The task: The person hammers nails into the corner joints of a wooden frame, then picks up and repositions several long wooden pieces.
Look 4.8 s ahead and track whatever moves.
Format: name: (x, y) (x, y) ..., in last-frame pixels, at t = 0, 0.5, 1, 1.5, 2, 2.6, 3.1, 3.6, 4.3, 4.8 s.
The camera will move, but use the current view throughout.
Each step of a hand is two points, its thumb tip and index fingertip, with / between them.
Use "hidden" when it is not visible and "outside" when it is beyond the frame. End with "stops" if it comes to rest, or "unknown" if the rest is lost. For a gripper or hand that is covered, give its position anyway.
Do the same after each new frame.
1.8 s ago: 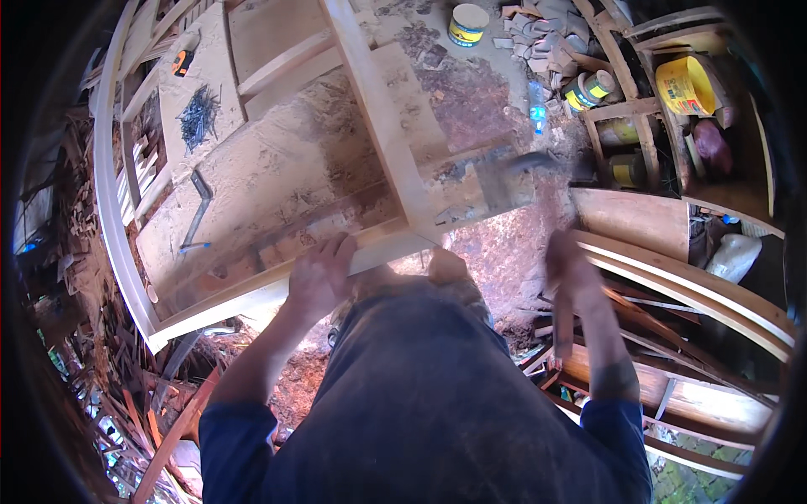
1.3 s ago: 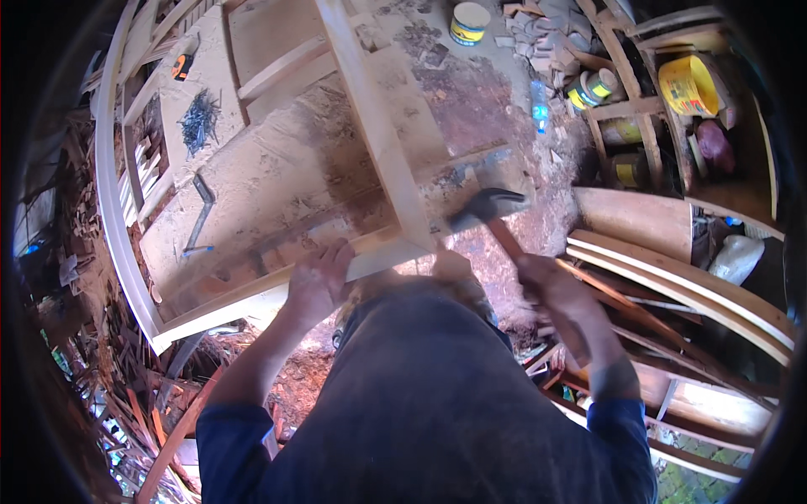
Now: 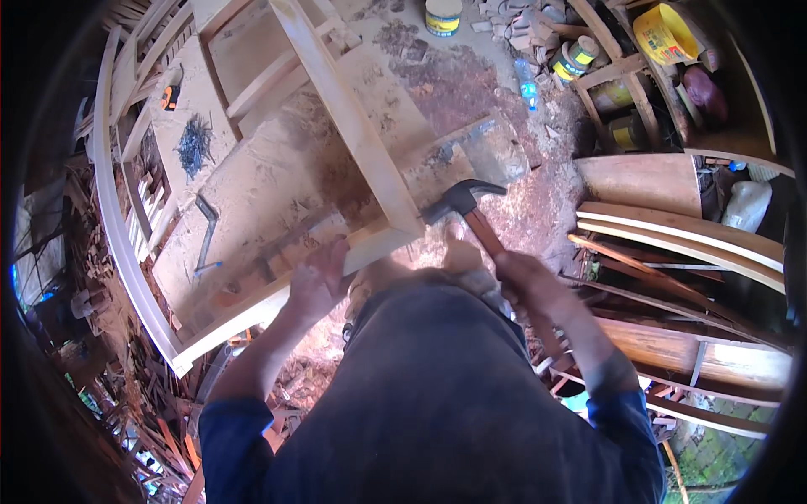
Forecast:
claw hammer with wooden handle: (489, 239) (511, 239) (557, 230) (590, 222) (550, 218) (479, 253) (494, 261) (542, 214) (534, 212) (487, 234)
left hand: (360, 265)/(348, 240) (362, 266)/(349, 242) (358, 269)/(348, 246) (364, 269)/(353, 237) (366, 268)/(351, 237) (366, 272)/(350, 244) (366, 271)/(361, 247) (381, 272)/(374, 229) (367, 274)/(369, 234) (372, 269)/(369, 232)
right hand: (499, 261)/(498, 280) (544, 255)/(541, 270) (561, 250)/(558, 262) (592, 241)/(585, 249) (565, 239)/(558, 261) (480, 283)/(480, 293) (494, 290)/(500, 303) (546, 235)/(546, 256) (558, 206)/(554, 218) (499, 238)/(497, 259)

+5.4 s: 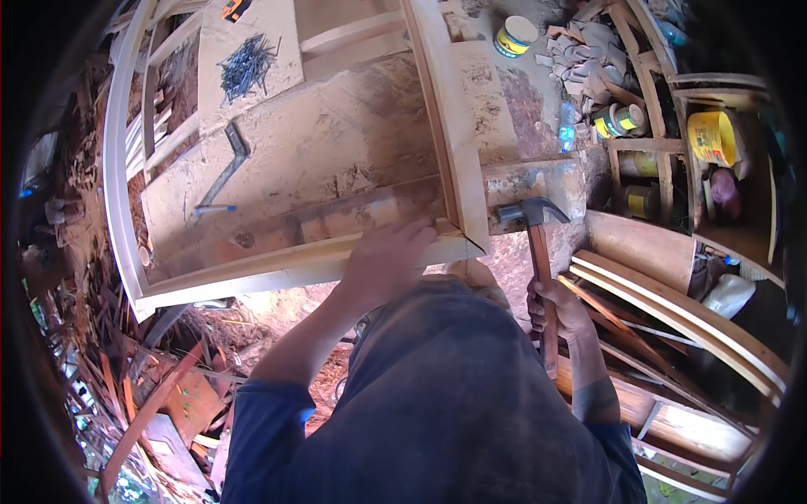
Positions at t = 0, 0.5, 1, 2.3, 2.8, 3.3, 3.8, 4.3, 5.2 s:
claw hammer with wooden handle: (540, 258) (539, 257) (531, 257) (410, 295) (433, 263) (382, 277) (405, 289) (450, 286) (352, 284)
long wooden beam: (441, 88) (441, 88) (441, 88) (430, 28) (430, 17) (429, 17) (436, 15) (437, 15) (444, 15)
short wooden beam: (303, 265) (311, 265) (311, 266) (335, 256) stops
left hand: (423, 259)/(429, 234) (423, 263)/(425, 230) (409, 255)/(413, 227) (499, 124)/(486, 122) (493, 116)/(480, 116) (500, 119)/(488, 119) (499, 117)/(486, 115) (509, 112)/(494, 111) (514, 117)/(502, 113)
right hand: (538, 280)/(538, 295) (530, 278)/(533, 288) (526, 279)/(525, 282) (414, 329)/(433, 318) (425, 279)/(448, 289) (378, 296)/(399, 300) (428, 316)/(440, 315) (450, 324)/(461, 316) (365, 311)/(378, 315)

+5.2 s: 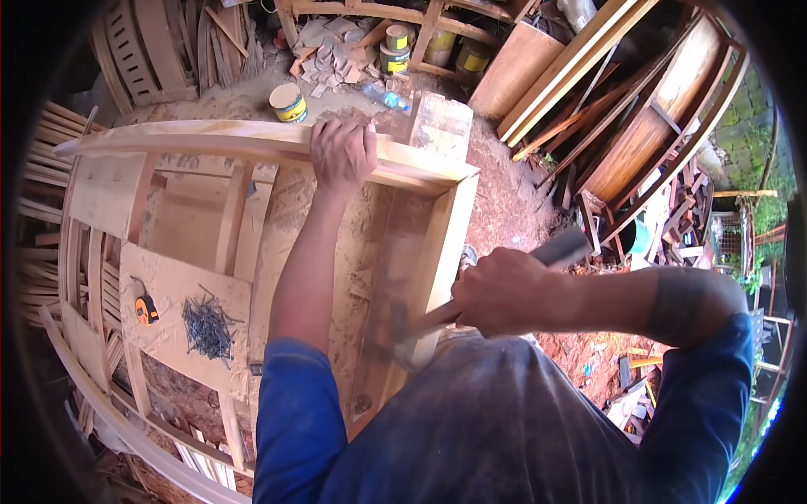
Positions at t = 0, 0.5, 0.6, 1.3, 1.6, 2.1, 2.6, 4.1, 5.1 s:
claw hammer with wooden handle: (451, 311) (471, 205) (466, 229) (472, 187) (454, 292) (465, 272) (573, 232) (589, 186) (555, 149)
long wooden beam: (262, 140) (263, 138) (257, 135) (265, 131) (269, 128) (283, 119) (309, 108) (317, 114) (321, 103)
left hand: (371, 126)/(363, 135) (377, 123)/(371, 129) (375, 116)/(369, 122) (377, 122)/(370, 128) (372, 116)/(366, 123) (374, 103)/(363, 113) (412, 91)/(391, 105) (412, 106)/(394, 107) (426, 98)/(399, 100)
right hand: (479, 310)/(487, 301) (491, 255)/(497, 249) (483, 239)/(491, 233) (484, 240)/(492, 232) (476, 299)/(486, 277) (481, 281)/(489, 268) (574, 267)/(579, 272) (569, 194)/(574, 189) (563, 165)/(572, 171)

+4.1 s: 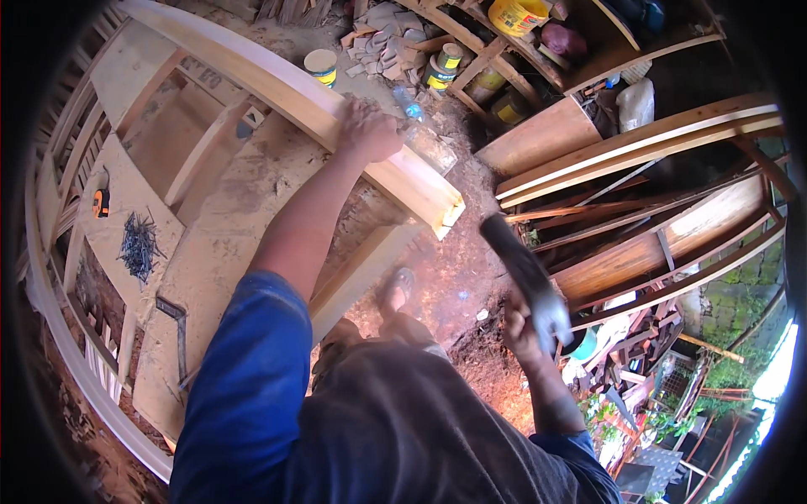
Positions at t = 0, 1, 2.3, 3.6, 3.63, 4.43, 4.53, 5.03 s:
claw hammer with wooden handle: (530, 290) (513, 237) (502, 258) (421, 154) (405, 145) (375, 145) (365, 136) (449, 119)
long wooden beam: (300, 101) (304, 93) (306, 94) (318, 110) stops
short wooden beam: (328, 302) (328, 302) (328, 302) (310, 323) (309, 325) (313, 313) (311, 309) (299, 284)
left hand: (399, 130)/(384, 122) (414, 128)/(390, 118) (414, 130)/(387, 125) (371, 297)/(357, 275) (370, 295)/(355, 275) (371, 303)/(356, 285) (366, 299)/(358, 286) (360, 276)/(339, 264)
right hand: (503, 288)/(512, 285) (511, 257)/(520, 266) (496, 272)/(500, 278) (438, 147)/(464, 148) (423, 140)/(449, 140) (390, 141)/(418, 144) (389, 139)/(415, 143) (461, 136)/(475, 152)

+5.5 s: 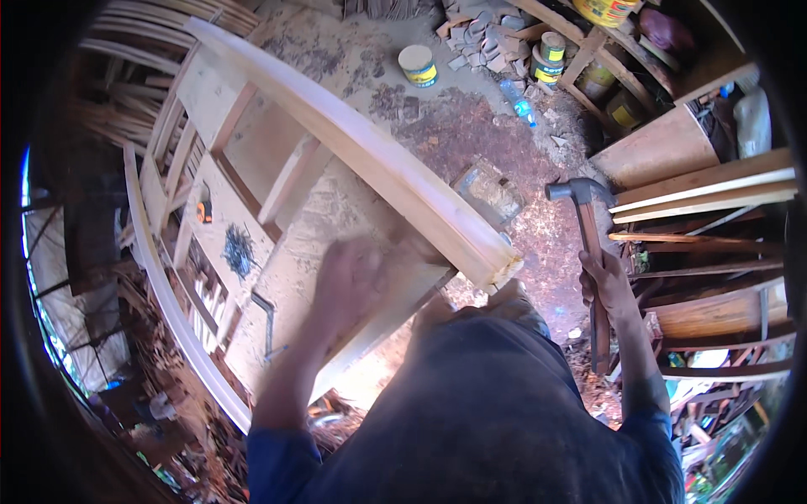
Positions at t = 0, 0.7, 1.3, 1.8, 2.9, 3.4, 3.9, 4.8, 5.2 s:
claw hammer with wooden handle: (589, 237) (575, 303) (553, 332) (579, 342) (583, 355) (602, 361) (577, 334) (528, 292) (514, 281)
long wooden beam: (347, 136) (337, 132) (364, 126) (357, 129) (359, 132) (354, 132) (348, 129) (342, 185) (342, 185)
left hand: (388, 259)/(377, 242) (426, 138)/(406, 146) (453, 126)/(429, 131) (447, 125)/(424, 126) (438, 123)/(413, 130) (438, 124)/(414, 130) (417, 114)/(402, 125) (407, 327)/(386, 299) (411, 320)/(393, 296)
right hand: (581, 251)/(586, 267) (561, 318)/(556, 330) (533, 356)/(540, 352) (549, 361)/(549, 362) (548, 362)/(542, 359) (559, 347)/(560, 343) (566, 340)/(559, 353) (533, 306)/(539, 305) (519, 297)/(527, 292)

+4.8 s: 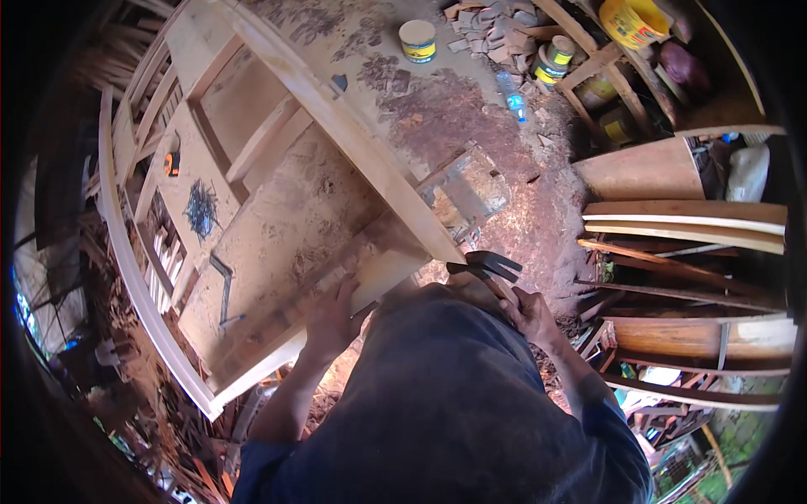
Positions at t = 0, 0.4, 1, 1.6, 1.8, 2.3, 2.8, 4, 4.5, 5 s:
claw hammer with wooden handle: (499, 287) (488, 275) (517, 246) (490, 238) (490, 239) (516, 207) (499, 241) (478, 266) (484, 254) (463, 226)
short wooden beam: (315, 325) (311, 331) (295, 330) (299, 322) (300, 319) (312, 306) (320, 300) (335, 311) (324, 322) (341, 351)
left hand: (372, 309)/(353, 277) (378, 302)/(362, 275) (420, 299)/(424, 263) (410, 294)/(427, 263) (411, 293)/(427, 264) (411, 292)/(424, 267) (409, 293)/(420, 266) (386, 292)/(403, 271) (385, 295)/(400, 275) (391, 285)/(395, 255)
right hand: (504, 303)/(509, 302) (492, 292)/(499, 288) (524, 260)/(519, 275) (499, 250)/(498, 265) (499, 252)/(498, 265) (525, 225)/(525, 235) (566, 182)/(560, 197) (509, 256)/(506, 267) (491, 274)/(492, 273) (502, 252)/(505, 234)

